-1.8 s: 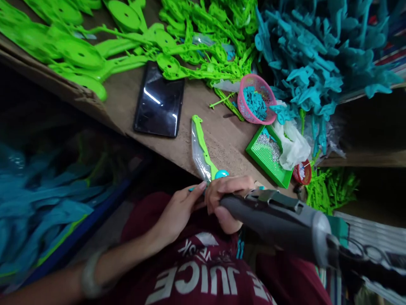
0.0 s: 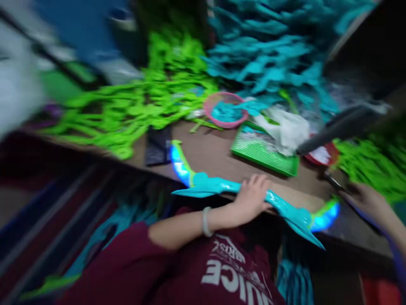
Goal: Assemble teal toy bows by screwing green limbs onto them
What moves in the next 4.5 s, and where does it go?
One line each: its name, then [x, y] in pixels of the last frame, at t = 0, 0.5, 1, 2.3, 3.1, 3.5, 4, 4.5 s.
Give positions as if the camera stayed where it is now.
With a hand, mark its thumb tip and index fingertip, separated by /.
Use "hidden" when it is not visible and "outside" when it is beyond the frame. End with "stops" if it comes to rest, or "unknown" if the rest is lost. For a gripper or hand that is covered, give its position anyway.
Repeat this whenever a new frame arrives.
teal toy bow with green limbs: [249, 192] [252, 189] [258, 192] [236, 190] [230, 190] [254, 187] [265, 187] [260, 187]
small black-handled hammer: [350, 200] [355, 198] [381, 232] [191, 148] [238, 180] [280, 180] stops
left hand: [269, 205]/[267, 185] [267, 210]/[277, 196] [268, 213]/[285, 201] [252, 212]/[253, 205] [244, 214]/[253, 207] [267, 198]/[267, 189] [273, 196]/[269, 186] [276, 203]/[268, 188]
right hand: [334, 187]/[340, 189] [348, 193]/[340, 180] [352, 221]/[348, 203] [180, 146]/[169, 139] [227, 185]/[215, 175] [299, 164]/[297, 165] [308, 141]/[303, 141] [319, 141]/[315, 142]

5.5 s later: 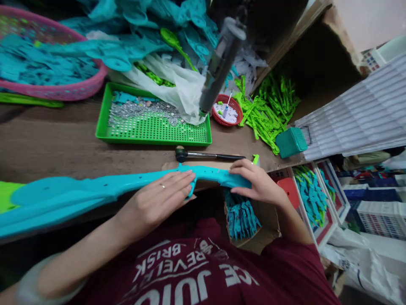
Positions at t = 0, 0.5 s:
teal toy bow with green limbs: [184, 176] [187, 164]
left hand: [186, 199]/[202, 191] [205, 176]/[198, 161]
right hand: [228, 188]/[224, 172] [246, 170]/[244, 160]

